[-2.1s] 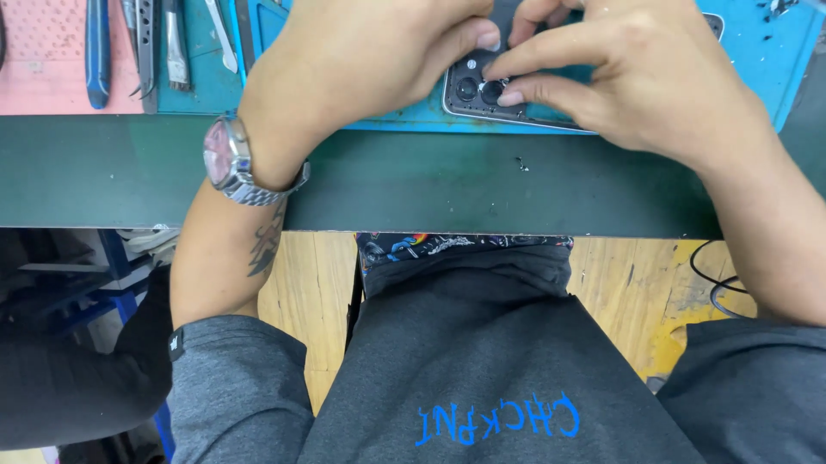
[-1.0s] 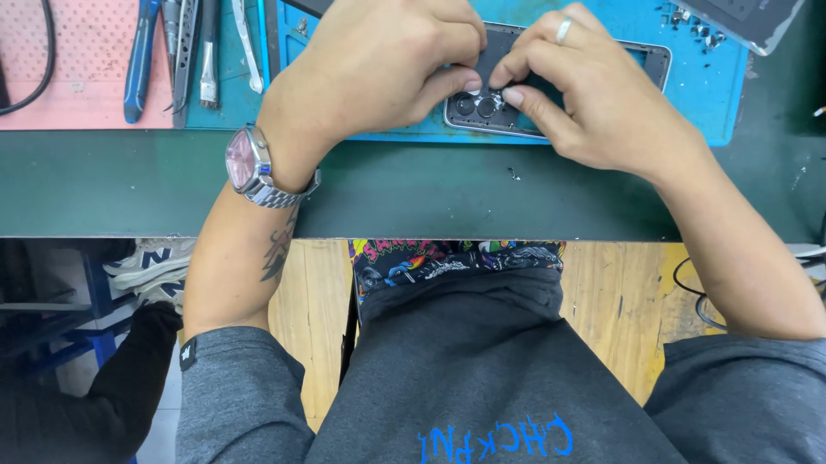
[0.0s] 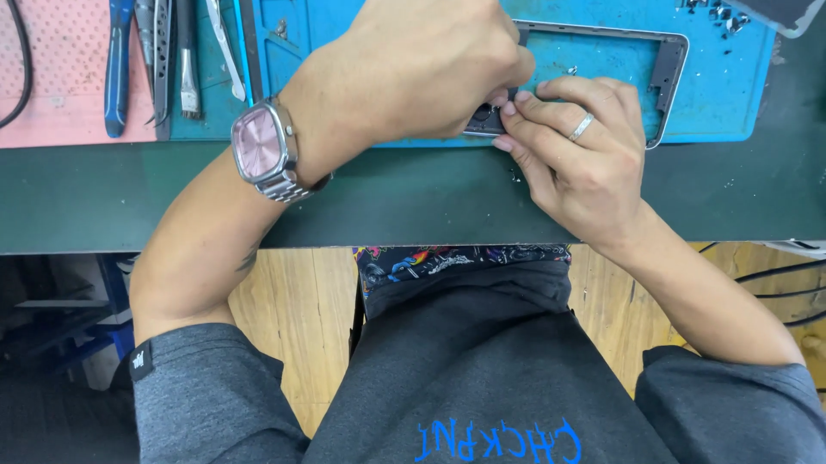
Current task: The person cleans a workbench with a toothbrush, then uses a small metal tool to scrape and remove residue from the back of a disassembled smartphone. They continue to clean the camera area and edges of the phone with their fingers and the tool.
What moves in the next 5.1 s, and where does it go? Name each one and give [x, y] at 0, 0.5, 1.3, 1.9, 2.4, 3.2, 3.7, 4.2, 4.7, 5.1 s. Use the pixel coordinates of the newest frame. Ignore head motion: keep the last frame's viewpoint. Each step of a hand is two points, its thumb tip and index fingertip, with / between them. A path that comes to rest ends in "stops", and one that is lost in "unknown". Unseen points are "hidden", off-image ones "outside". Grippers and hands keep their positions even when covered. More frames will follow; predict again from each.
black-handled metal scraper: [446, 61] [490, 74] [492, 99] [495, 102] [498, 105] [501, 93] [489, 89] [489, 97] stops
left hand: [489, 71]/[466, 86] [482, 7]/[459, 57] [488, 69]/[468, 81] [500, 68]/[480, 69] [503, 74]/[474, 77] [501, 72]/[475, 75] [486, 73]/[474, 71] stops

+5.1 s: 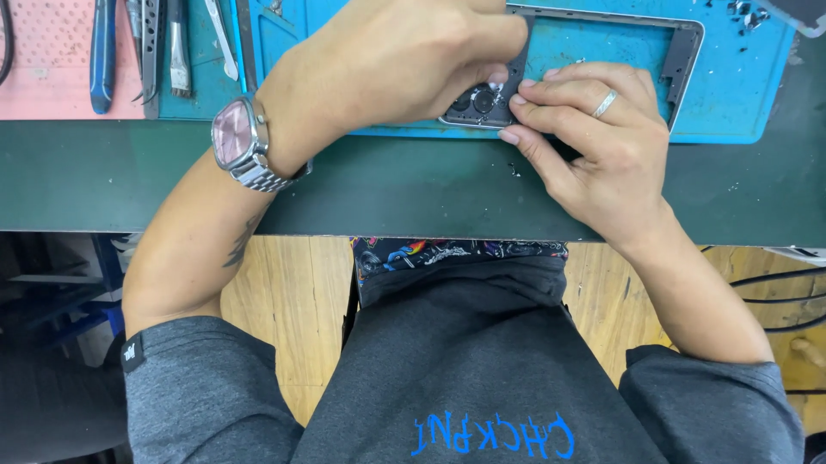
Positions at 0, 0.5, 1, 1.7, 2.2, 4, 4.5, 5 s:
left hand: [497, 58]/[473, 57] [494, 48]/[472, 53] [484, 41]/[461, 45] [490, 49]/[474, 48] [491, 51]/[471, 53] unknown
right hand: [500, 120]/[515, 112] [500, 121]/[515, 112] [502, 119]/[517, 112] [502, 117]/[517, 108] [500, 118]/[516, 112] [514, 83]/[521, 92] [528, 73]/[525, 89] [546, 98]/[546, 113]

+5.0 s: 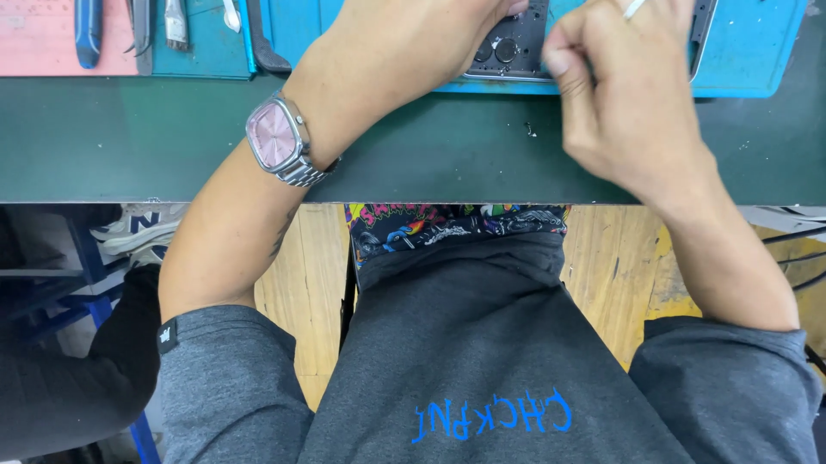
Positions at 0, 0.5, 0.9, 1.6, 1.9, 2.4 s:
disassembled smartphone back frame: [581, 23] [581, 23] [592, 9] [594, 6] outside outside
black-handled metal scraper: hidden [495, 17] [508, 14] [530, 7] outside [382, 122]
right hand: [569, 47]/[570, 63] [539, 53]/[591, 53] [497, 78]/[529, 34] [510, 57]/[538, 9] outside/[579, 16] [505, 14]/[510, 5]

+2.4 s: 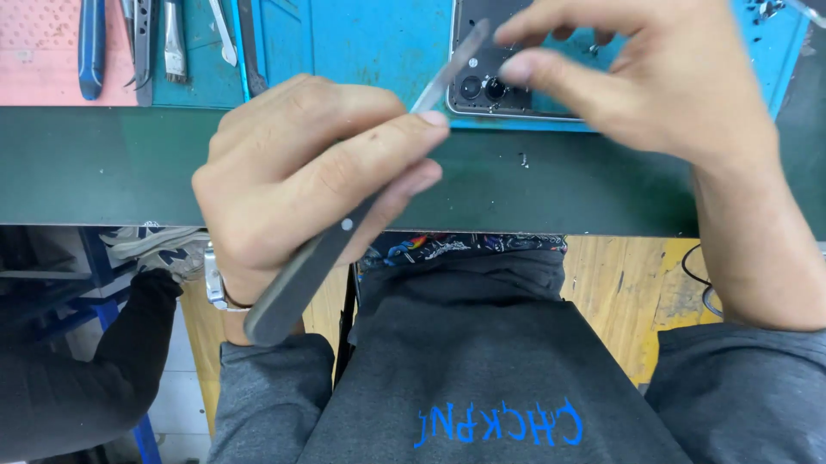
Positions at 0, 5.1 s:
disassembled smartphone back frame: [574, 59] [511, 106]
right hand: [498, 66]/[505, 56] [540, 126]/[570, 34]

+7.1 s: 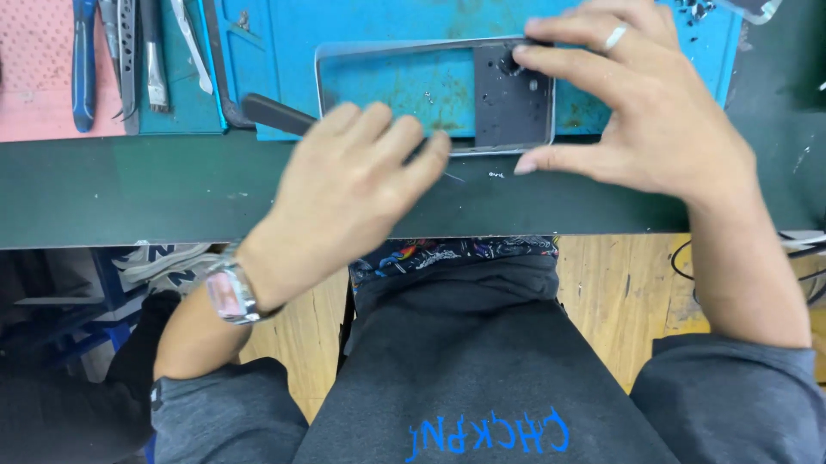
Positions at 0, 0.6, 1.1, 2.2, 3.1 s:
disassembled smartphone back frame: [436, 98] [412, 60] [415, 64] [414, 69] [412, 71]
black-handled metal scraper: [348, 139] [388, 132] [387, 122] [391, 137] [404, 128]
left hand: [418, 144]/[434, 137] [418, 116]/[485, 58] [448, 122]/[470, 82] [437, 127]/[470, 91] [445, 118]/[486, 93]
right hand: [520, 171]/[521, 54] [477, 159]/[498, 62] [480, 161]/[501, 68] stops

